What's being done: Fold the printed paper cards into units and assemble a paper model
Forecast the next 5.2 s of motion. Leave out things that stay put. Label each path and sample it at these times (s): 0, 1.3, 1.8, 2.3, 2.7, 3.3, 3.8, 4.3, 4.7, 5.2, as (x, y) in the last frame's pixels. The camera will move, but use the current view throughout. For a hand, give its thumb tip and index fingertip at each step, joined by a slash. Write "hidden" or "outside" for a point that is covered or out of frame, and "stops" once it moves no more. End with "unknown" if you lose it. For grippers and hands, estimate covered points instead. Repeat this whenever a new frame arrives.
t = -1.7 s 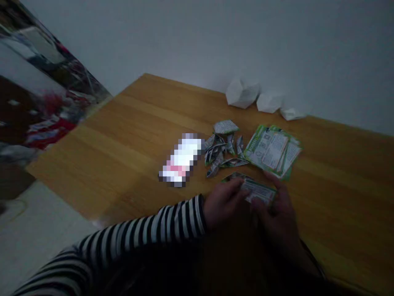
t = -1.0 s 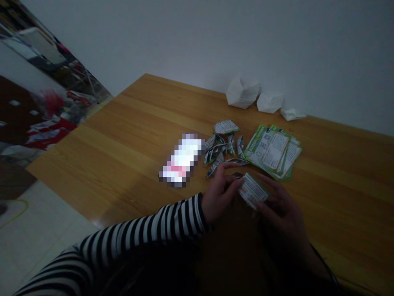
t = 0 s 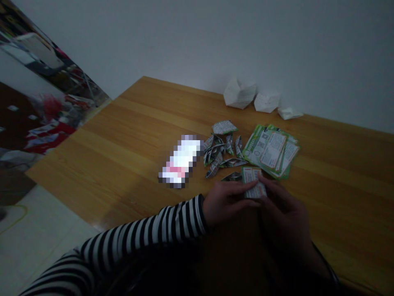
printed paper card: (254, 183) (247, 189) (247, 189) (245, 191) (242, 191) (240, 194) (248, 195) (250, 196) (248, 188) (248, 200)
left hand: (258, 208)/(262, 182) (256, 200)/(253, 195) (254, 194)/(253, 188) (252, 188)/(245, 196) (250, 186)/(240, 195) (252, 191)/(234, 171) (249, 190)/(244, 166) (245, 187)/(245, 166) (246, 186)/(249, 173) (248, 184)/(247, 170)
right hand: (259, 196)/(259, 181) (258, 201)/(258, 200) (255, 196)/(257, 199) (255, 196)/(257, 196) (254, 196)/(258, 195) (252, 200)/(259, 190) (257, 195)/(264, 186) (263, 197)/(269, 189) (240, 219)/(234, 210) (254, 205)/(249, 204)

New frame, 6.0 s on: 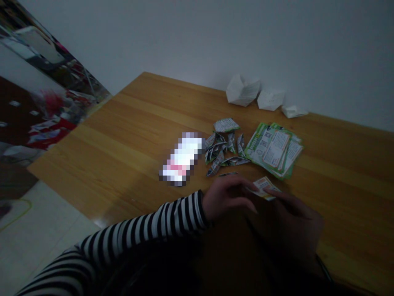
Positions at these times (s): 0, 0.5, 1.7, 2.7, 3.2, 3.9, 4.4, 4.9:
printed paper card: (265, 188) (264, 189) (269, 188) (264, 188) (258, 194) (250, 220) (261, 200) (261, 197)
left hand: (261, 207)/(257, 194) (255, 193)/(248, 191) (256, 186)/(255, 198) (255, 189)/(233, 180) (257, 197)/(256, 204) (256, 192)/(254, 179) (249, 202)/(261, 200) (249, 197)/(253, 199)
right hand: (270, 199)/(265, 195) (261, 200)/(264, 203) (271, 199)/(275, 200) (260, 194)/(265, 201) (252, 197)/(261, 186) (253, 218)/(248, 217) (264, 206)/(261, 200) (271, 206)/(266, 205)

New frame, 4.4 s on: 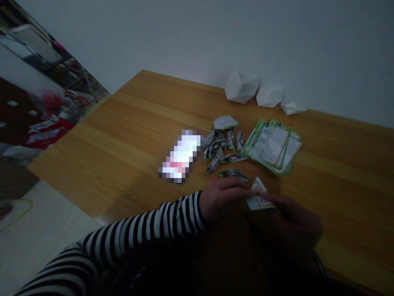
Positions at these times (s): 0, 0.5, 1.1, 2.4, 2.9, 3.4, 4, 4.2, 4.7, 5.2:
printed paper card: (260, 196) (260, 192) (263, 185) (260, 197) (254, 195) (255, 192) (258, 190) (259, 189) (260, 212) (248, 193)
left hand: (247, 198)/(259, 196) (248, 193)/(251, 195) (257, 191)/(240, 187) (255, 186)/(262, 185) (257, 192)/(255, 197) (259, 201)/(258, 186) (245, 185)/(254, 188) (255, 200)/(257, 200) (258, 191)/(263, 189) (247, 182)/(245, 174)
right hand: (262, 202)/(259, 196) (270, 202)/(265, 201) (262, 192)/(268, 195) (265, 194)/(266, 193) (265, 197)/(258, 197) (258, 189)/(255, 187) (258, 196)/(255, 182) (263, 188)/(256, 186) (257, 189)/(254, 182) (246, 198)/(245, 187)

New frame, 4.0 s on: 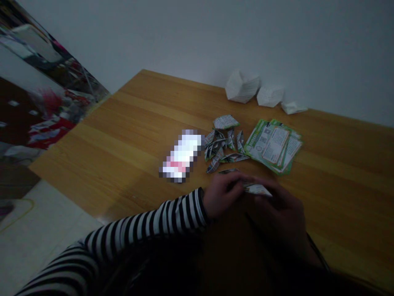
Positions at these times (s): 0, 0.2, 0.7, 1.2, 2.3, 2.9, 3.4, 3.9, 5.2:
printed paper card: (258, 190) (260, 189) (260, 212) (248, 192) (261, 191) (254, 190) (252, 194) (257, 194) (258, 184)
left hand: (246, 185)/(254, 187) (255, 199)/(258, 199) (258, 191)/(263, 188) (247, 181)/(246, 173) (258, 195)/(267, 188) (247, 190)/(256, 177) (253, 183)/(252, 189) (252, 185)/(257, 181) (248, 194)/(259, 188)
right hand: (258, 196)/(255, 182) (263, 187)/(256, 185) (257, 188)/(255, 181) (246, 197)/(245, 187) (265, 182)/(263, 195) (244, 198)/(249, 182) (259, 191)/(256, 182) (259, 193)/(254, 183) (268, 196)/(266, 192)

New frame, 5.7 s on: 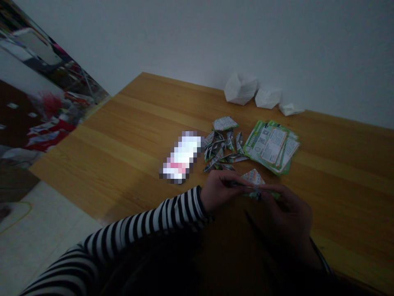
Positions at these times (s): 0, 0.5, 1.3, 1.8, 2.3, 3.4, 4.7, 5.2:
printed paper card: (254, 184) (253, 185) (253, 187) (256, 183) (256, 184) (257, 199) (249, 189) (252, 185)
left hand: (257, 194)/(252, 190) (249, 179)/(238, 175) (256, 192)/(245, 176) (247, 181)/(250, 177) (245, 185)/(250, 180) (256, 201)/(262, 200) (241, 188)/(254, 171) (249, 190)/(258, 173)
right hand: (263, 194)/(260, 191) (267, 190)/(265, 183) (267, 189)/(265, 185) (261, 194)/(261, 185) (271, 194)/(263, 188) (267, 190)/(266, 192) (256, 198)/(251, 190) (259, 193)/(255, 189)

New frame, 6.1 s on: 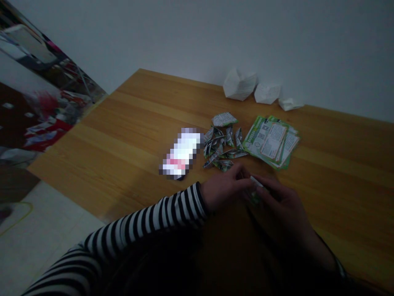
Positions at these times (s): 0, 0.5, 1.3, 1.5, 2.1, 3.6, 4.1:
printed paper card: (255, 188) (259, 192) (259, 197) (259, 200) (257, 196) (259, 187) (251, 192)
right hand: (255, 189)/(249, 177) (246, 198)/(247, 177) (256, 195)/(251, 190) (253, 198)/(250, 188) (261, 202)/(260, 194) (256, 187)/(254, 175) (259, 193)/(262, 168)

